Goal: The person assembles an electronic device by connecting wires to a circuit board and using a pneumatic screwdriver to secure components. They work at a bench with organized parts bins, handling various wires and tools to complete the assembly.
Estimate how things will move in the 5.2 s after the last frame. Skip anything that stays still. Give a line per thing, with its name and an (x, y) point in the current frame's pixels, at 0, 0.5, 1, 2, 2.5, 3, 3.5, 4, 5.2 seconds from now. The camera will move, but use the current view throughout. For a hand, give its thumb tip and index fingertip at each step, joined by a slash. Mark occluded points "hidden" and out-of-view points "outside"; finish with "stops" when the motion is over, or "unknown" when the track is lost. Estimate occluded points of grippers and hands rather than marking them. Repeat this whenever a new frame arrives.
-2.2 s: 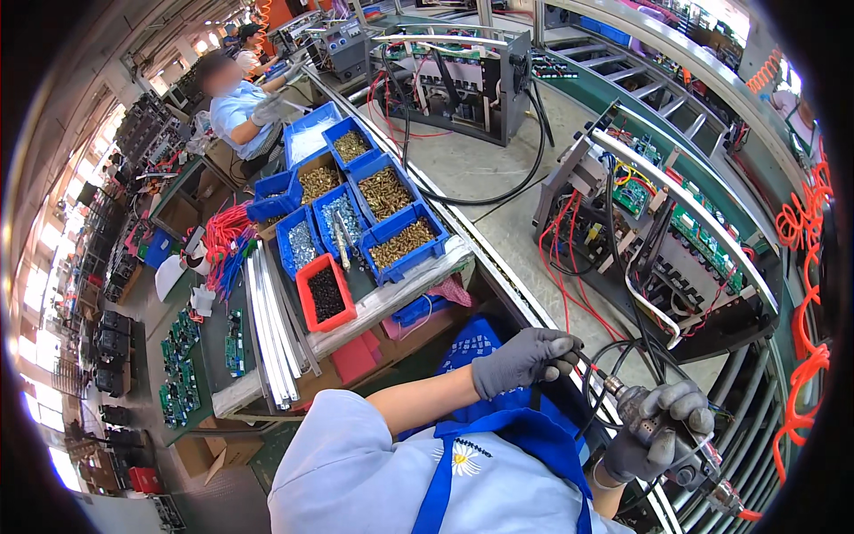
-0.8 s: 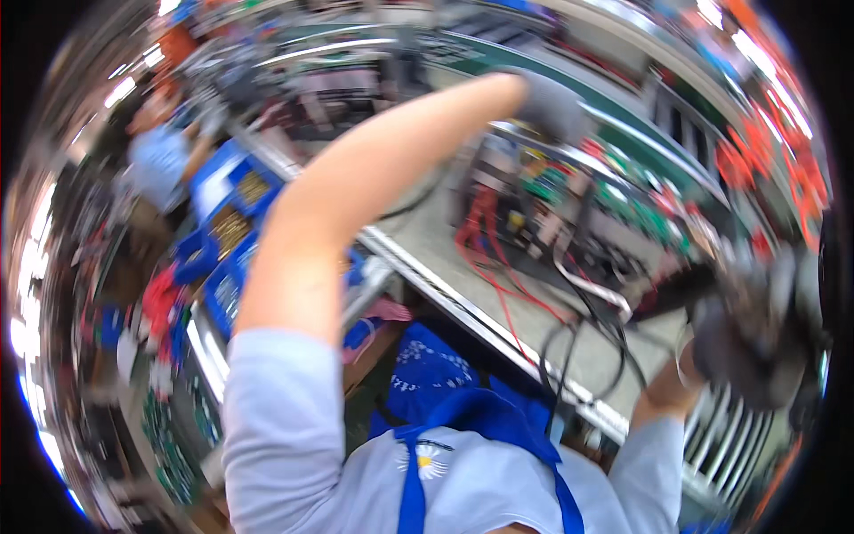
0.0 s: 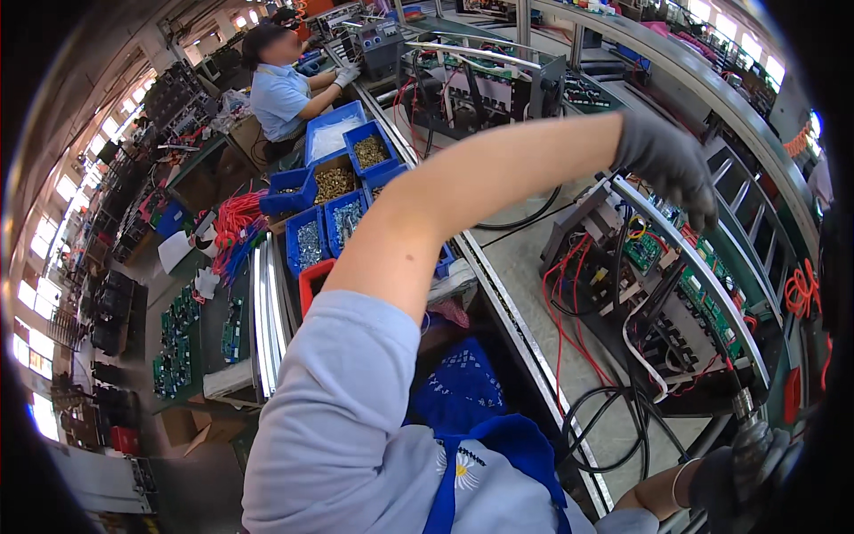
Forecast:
pneumatic screwdriver: (758, 454) (750, 454) (776, 390) (745, 238) (768, 217) (720, 188) (715, 160) (712, 87) (671, 70)
yellow ground wire: hidden (692, 266) (663, 232) (652, 235) (653, 234) (653, 237) (654, 226) hidden hidden
left hand: (698, 210)/(708, 222) (676, 254)/(682, 242) (644, 208)/(653, 211) (632, 206)/(636, 210) (632, 198)/(631, 210) (631, 202)/(619, 218) (635, 200)/(618, 210) (626, 200)/(615, 177) (636, 185)/(629, 179)

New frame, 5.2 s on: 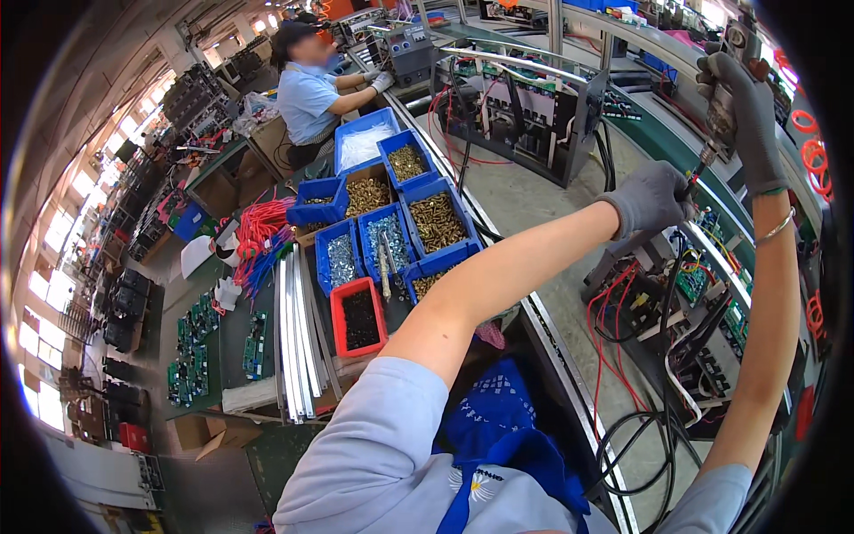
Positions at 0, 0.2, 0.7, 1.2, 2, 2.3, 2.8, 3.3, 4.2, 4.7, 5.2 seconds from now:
pneumatic screwdriver: (725, 100) (744, 101) (777, 333) (611, 469) (627, 506) outside (685, 527) (705, 501) (712, 499) stops
left hand: (685, 213)/(678, 206) (685, 215)/(678, 203) (718, 380)/(740, 302) (578, 381)/(608, 367) (391, 233)/(392, 223) (397, 225)/(394, 220) (363, 199)/(366, 194) (333, 199)/(340, 197) (777, 372)/(781, 366) stops
right hand: (717, 56)/(703, 58) (730, 74)/(718, 74) (788, 294)/(768, 253) (629, 479)/(599, 451) outside/(627, 474) outside/(636, 514) outside/(682, 508) (705, 510)/(710, 474) (709, 513)/(711, 476) (703, 516)/(712, 478) (701, 509)/(708, 474)

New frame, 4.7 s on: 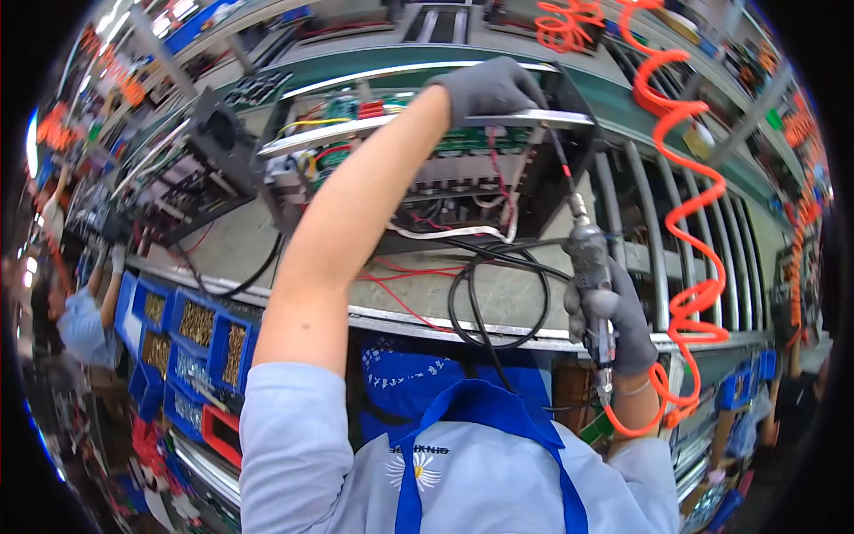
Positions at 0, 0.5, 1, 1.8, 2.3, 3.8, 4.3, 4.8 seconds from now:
pneumatic screwdriver: (591, 276) (587, 270) (580, 272) (601, 306) (565, 204) (384, 298) (399, 297) (352, 291)
left hand: (531, 115)/(538, 110) (536, 116)/(534, 109) (521, 117)/(540, 111) (500, 68)/(497, 70) (299, 110)/(329, 106) (384, 142)/(395, 136) (399, 143)/(414, 134) (368, 138)/(402, 135)
right hand: (597, 299)/(573, 254) (584, 297)/(566, 256) (620, 265)/(546, 244) (637, 315)/(558, 291) (621, 197)/(520, 208) (371, 319)/(413, 263) (386, 306)/(411, 269) (397, 292)/(374, 285)

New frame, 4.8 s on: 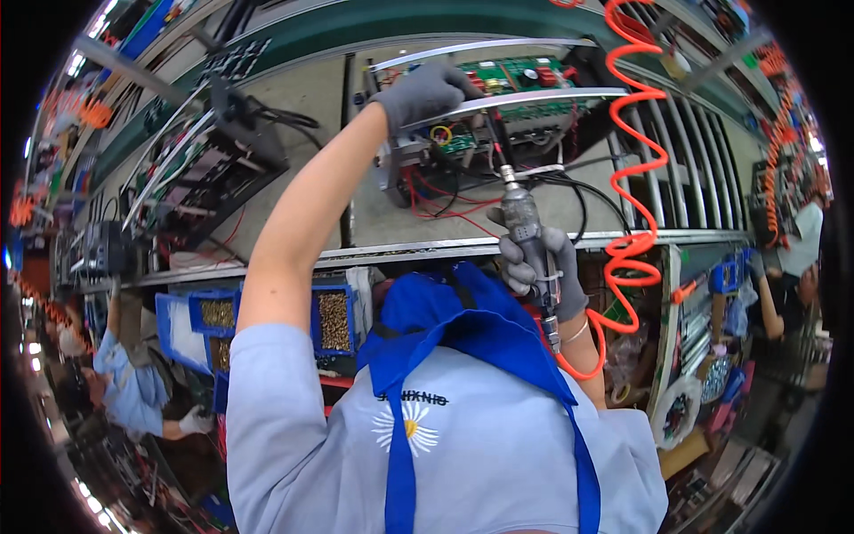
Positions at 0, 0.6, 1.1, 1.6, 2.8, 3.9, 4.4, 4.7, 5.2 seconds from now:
pneumatic screwdriver: (528, 238) (536, 241) (651, 290) (643, 257) (650, 265) hidden hidden hidden hidden
black power cable: (576, 203) (576, 203) (576, 203) (576, 203) (562, 242) (511, 8) hidden hidden hidden
gray work glove: hidden hidden hidden hidden hidden hidden (468, 472) (490, 500) outside
left hand: (454, 105)/(477, 98) (462, 107)/(479, 102) (446, 84)/(448, 78) (457, 128)/(448, 94) (430, 424)/(418, 416) (433, 355)/(423, 347) (445, 474)/(423, 465) (471, 515)/(448, 523) outside
right hand: (547, 232)/(512, 228) (523, 233)/(512, 231) (662, 268)/(656, 269) (640, 249)/(640, 250) (520, 241)/(568, 235) unknown

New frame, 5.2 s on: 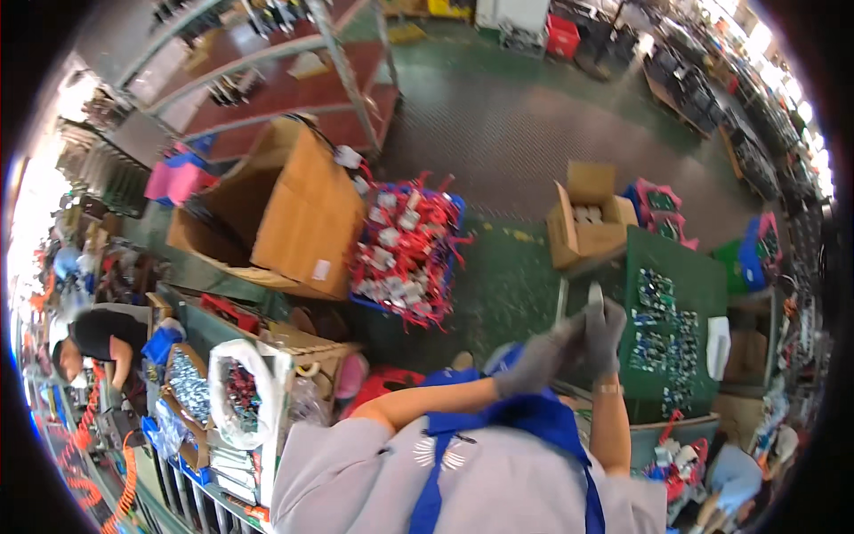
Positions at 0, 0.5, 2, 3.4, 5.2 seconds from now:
gray work glove: (550, 354) (588, 193) (540, 22) (437, 55) (512, 153)
left hand: (572, 318)/(594, 323) (450, 158)/(450, 153) outside (547, 61)/(549, 70) outside
right hand: (598, 291)/(594, 320) (597, 175)/(601, 190) (543, 12)/(545, 20) (416, 53)/(418, 56) (506, 171)/(495, 165)

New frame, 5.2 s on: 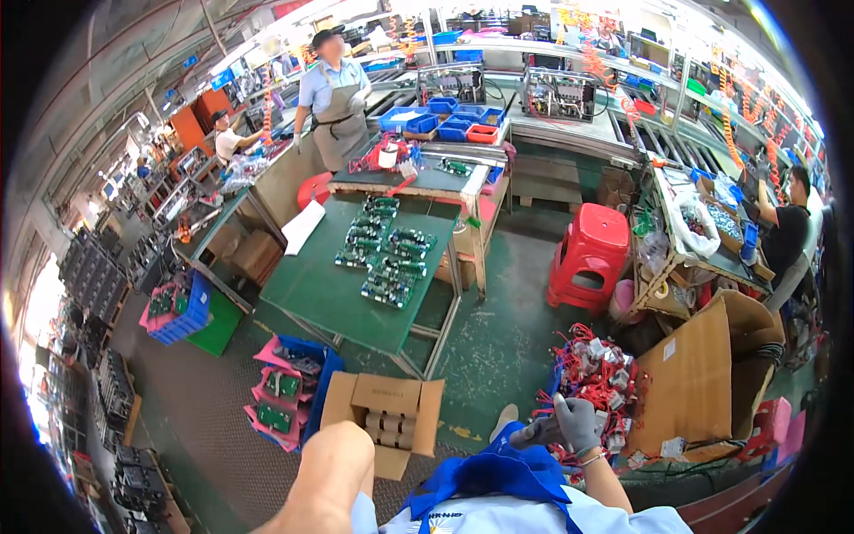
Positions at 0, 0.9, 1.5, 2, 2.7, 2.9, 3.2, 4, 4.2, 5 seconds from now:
gray work glove: (538, 433) (498, 267) (558, 220) (618, 226) (606, 201) (603, 183) (607, 190) (616, 209) (607, 195) (565, 135)
right hand: (558, 397)/(561, 414) (505, 248)/(515, 264) (569, 201)/(565, 221) (648, 223)/(633, 232) (633, 197)/(620, 206) (632, 191)/(619, 197) (631, 190)/(616, 189) (639, 209)/(630, 214) (630, 193)/(621, 200) (589, 129)/(579, 131)

